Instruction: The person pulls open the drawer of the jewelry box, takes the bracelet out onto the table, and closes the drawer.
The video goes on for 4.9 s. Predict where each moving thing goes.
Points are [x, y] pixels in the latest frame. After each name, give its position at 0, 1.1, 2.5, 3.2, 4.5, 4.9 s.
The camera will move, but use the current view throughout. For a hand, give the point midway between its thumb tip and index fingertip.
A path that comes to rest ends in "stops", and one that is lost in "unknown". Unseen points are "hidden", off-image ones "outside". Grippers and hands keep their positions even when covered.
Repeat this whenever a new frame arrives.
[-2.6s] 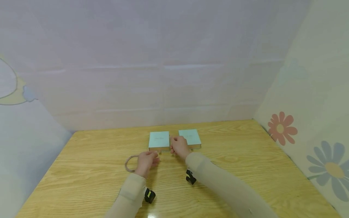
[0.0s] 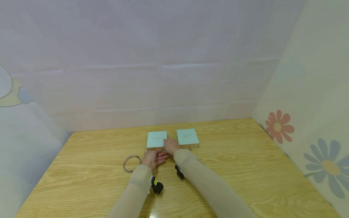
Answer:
left hand: [164, 151] [164, 152] [163, 155] [163, 156] stops

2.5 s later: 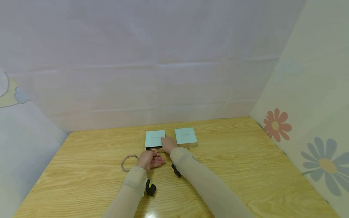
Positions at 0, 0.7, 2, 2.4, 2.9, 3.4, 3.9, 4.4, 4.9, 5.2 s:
left hand: [162, 155] [162, 156] [162, 157] [162, 158] [162, 159] [162, 160] stops

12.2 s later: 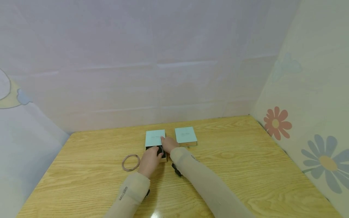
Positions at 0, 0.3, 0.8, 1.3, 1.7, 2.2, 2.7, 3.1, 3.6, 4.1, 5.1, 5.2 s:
pinkish bangle bracelet: [155, 151] [155, 151] [156, 151] [156, 151] [156, 150] [155, 149] [154, 147] [152, 148] [150, 148] [147, 150] [139, 149] [138, 149]
left hand: [164, 152] [166, 157] [166, 156] [165, 155] [164, 155] [161, 155] [160, 151] [156, 147] [151, 145] [146, 145] [136, 147] [135, 147]

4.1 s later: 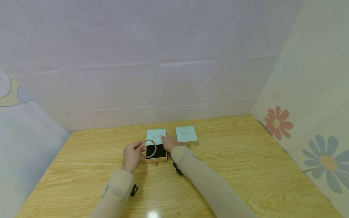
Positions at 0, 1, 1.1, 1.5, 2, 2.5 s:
pinkish bangle bracelet: [148, 149] [140, 148] [139, 148] [135, 149] [130, 152] [127, 153]
left hand: [147, 144] [136, 146] [135, 146] [131, 148] [126, 151] [122, 153]

